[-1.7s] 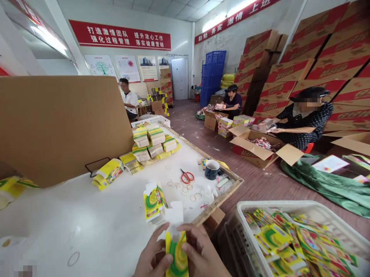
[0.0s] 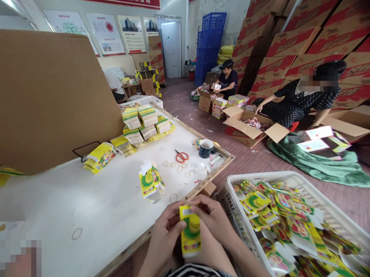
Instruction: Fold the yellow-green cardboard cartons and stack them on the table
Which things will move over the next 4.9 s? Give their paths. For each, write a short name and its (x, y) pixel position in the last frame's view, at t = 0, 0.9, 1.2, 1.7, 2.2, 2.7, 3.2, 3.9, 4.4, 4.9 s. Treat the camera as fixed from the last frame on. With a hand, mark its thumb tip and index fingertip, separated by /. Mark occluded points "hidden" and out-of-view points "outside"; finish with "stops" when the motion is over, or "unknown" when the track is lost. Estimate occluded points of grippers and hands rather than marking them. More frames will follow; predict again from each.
yellow-green cardboard carton: (149, 179) (174, 192) (172, 212) (174, 215) (181, 223) (188, 233) (186, 228) (195, 232) (195, 231) (291, 223)
left hand: (184, 218)/(182, 202) (171, 227)/(180, 218) (162, 211)/(165, 196) (171, 209)/(175, 204) (175, 219)/(169, 198) (182, 227)/(177, 204) (183, 223)/(181, 203) (192, 226)/(189, 204) (192, 221)/(188, 202) (146, 183)/(138, 179)
right hand: (196, 204)/(192, 205) (183, 198)/(177, 205) (182, 209)/(182, 205) (178, 212)/(179, 217) (186, 212)/(183, 196) (190, 206)/(183, 202) (188, 215)/(184, 203) (193, 208)/(189, 205) (199, 206)/(195, 206) (224, 199)/(221, 194)

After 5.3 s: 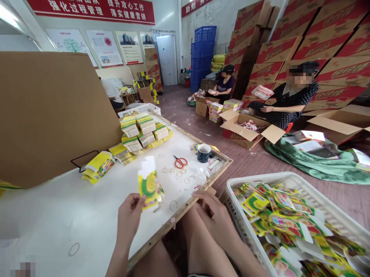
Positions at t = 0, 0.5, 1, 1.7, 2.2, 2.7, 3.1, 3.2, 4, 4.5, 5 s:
yellow-green cardboard carton: (149, 187) (183, 234) (182, 229) (192, 247) (189, 236) (193, 237) (214, 215) (241, 188) stops
yellow-green cardboard carton: hidden (147, 186) (147, 186) (147, 186) (147, 186) (147, 186) (147, 186) (147, 186) (184, 231) (182, 222) (177, 229)
left hand: (147, 196)/(145, 202) (179, 232)/(183, 225) (178, 222)/(183, 219) (185, 241)/(176, 211) (187, 232)/(183, 210) (190, 232)/(186, 211) (174, 209)/(172, 201) (154, 197)/(145, 190) (177, 229)/(184, 220) (173, 214)/(181, 209) (170, 214)/(182, 211)
right hand: (197, 204)/(191, 196) (180, 221)/(181, 209) (185, 215)/(184, 223) (191, 215)/(189, 220) (191, 224)/(186, 210) (192, 212)/(188, 210) (220, 202)/(215, 202) (246, 190)/(243, 185) (183, 219)/(184, 207) (188, 217)/(186, 200) (186, 225)/(178, 202)

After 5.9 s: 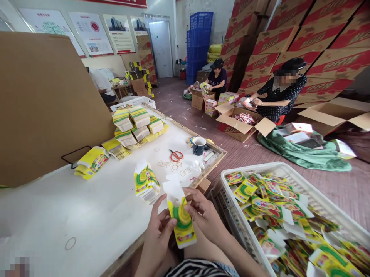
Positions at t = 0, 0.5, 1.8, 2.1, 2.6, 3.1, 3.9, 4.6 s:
yellow-green cardboard carton: (182, 219) (188, 233) (190, 231) (234, 190) hidden hidden hidden hidden
yellow-green cardboard carton: (142, 178) (142, 178) (142, 178) (142, 178) (172, 196) (173, 219) (176, 221) (185, 242)
left hand: (176, 216)/(164, 196) (182, 225)/(174, 200) (185, 221)/(183, 206) (142, 188)/(132, 186) (159, 209)/(158, 202) (163, 209)/(177, 207) (171, 213)/(175, 204) (180, 237)/(172, 207)
right hand: (186, 206)/(183, 192) (189, 203)/(182, 199) (191, 206)/(190, 209) (225, 189)/(225, 184) (177, 206)/(175, 184) (176, 214)/(173, 194) (180, 210)/(179, 208) (184, 209)/(183, 217)

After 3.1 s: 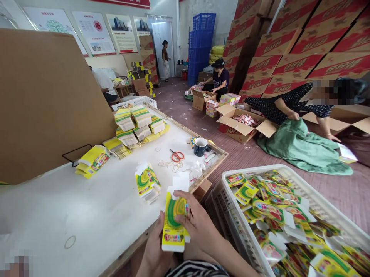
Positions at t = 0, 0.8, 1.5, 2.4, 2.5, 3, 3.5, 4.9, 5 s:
yellow-green cardboard carton: (175, 219) (178, 221) (188, 243) (181, 228) (185, 230) (233, 191) hidden hidden hidden
yellow-green cardboard carton: (144, 179) (144, 179) (144, 179) (144, 179) (144, 179) (144, 178) (168, 195) (179, 231) (179, 229)
left hand: (164, 209)/(179, 207) (173, 213)/(176, 204) (182, 237)/(173, 207) (179, 225)/(174, 203) (181, 225)/(178, 205) (145, 188)/(136, 187) (163, 212)/(164, 204) (171, 222)/(179, 208) (170, 220)/(179, 209)
right hand: (178, 215)/(175, 194) (182, 210)/(180, 208) (186, 210)/(184, 218) (181, 211)/(177, 201) (183, 208)/(178, 203) (225, 188)/(225, 182) (174, 205)/(168, 186) (178, 211)/(177, 193) (177, 212)/(175, 194)

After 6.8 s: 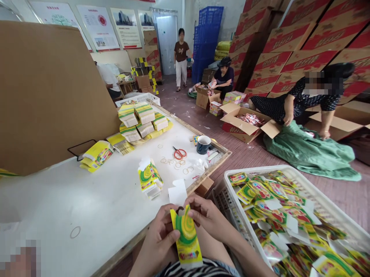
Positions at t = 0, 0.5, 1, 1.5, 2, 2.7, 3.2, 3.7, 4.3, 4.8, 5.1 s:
yellow-green cardboard carton: (186, 235) (185, 230) (184, 229) (226, 191) hidden hidden hidden hidden hidden hidden hidden
yellow-green cardboard carton: (147, 175) (147, 175) (147, 175) (147, 175) (145, 175) (180, 219) (178, 214) (181, 214) (179, 214) (180, 217) (176, 211)
left hand: (181, 230)/(179, 210) (180, 225)/(179, 204) (180, 222)/(177, 201) (164, 196)/(158, 186) (144, 189)/(143, 196) (174, 216)/(184, 207) (172, 209)/(177, 200) (175, 209)/(178, 197) (171, 207)/(173, 196) (177, 209)/(176, 204) (173, 207)/(171, 201)
right hand: (186, 211)/(184, 211) (189, 207)/(181, 207) (184, 214)/(181, 204) (224, 187)/(221, 187) (202, 193)/(197, 190) (177, 209)/(178, 197) (183, 203)/(185, 186) (182, 201)/(181, 194) (182, 204)/(178, 201) (183, 201)/(181, 208) (182, 203)/(180, 198)

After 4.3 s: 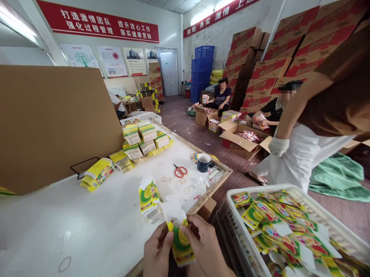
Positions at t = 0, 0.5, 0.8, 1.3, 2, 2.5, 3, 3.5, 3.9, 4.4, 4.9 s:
yellow-green cardboard carton: (180, 239) (181, 242) (178, 235) (183, 242) (186, 252) (185, 251) (194, 254) (235, 203) stops
yellow-green cardboard carton: (147, 195) (147, 195) (147, 195) (147, 195) (147, 195) (147, 195) (147, 195) (146, 196) (167, 225) outside (166, 250)
left hand: (173, 230)/(174, 218) (178, 232)/(177, 227) (175, 231)/(172, 223) (176, 239)/(168, 212) (181, 246)/(176, 221) (182, 244)/(178, 219) (185, 242)/(181, 221) (141, 205)/(141, 210) (167, 243)/(165, 251) (169, 258)/(182, 238) (168, 241)/(175, 229)
right hand: (183, 227)/(180, 223) (185, 224)/(183, 231) (183, 226)/(181, 220) (188, 228)/(184, 211) (193, 226)/(184, 223) (189, 234)/(184, 221) (195, 226)/(190, 225) (226, 216)/(224, 209) (178, 232)/(176, 209) (171, 244)/(173, 230) (175, 238)/(174, 223)

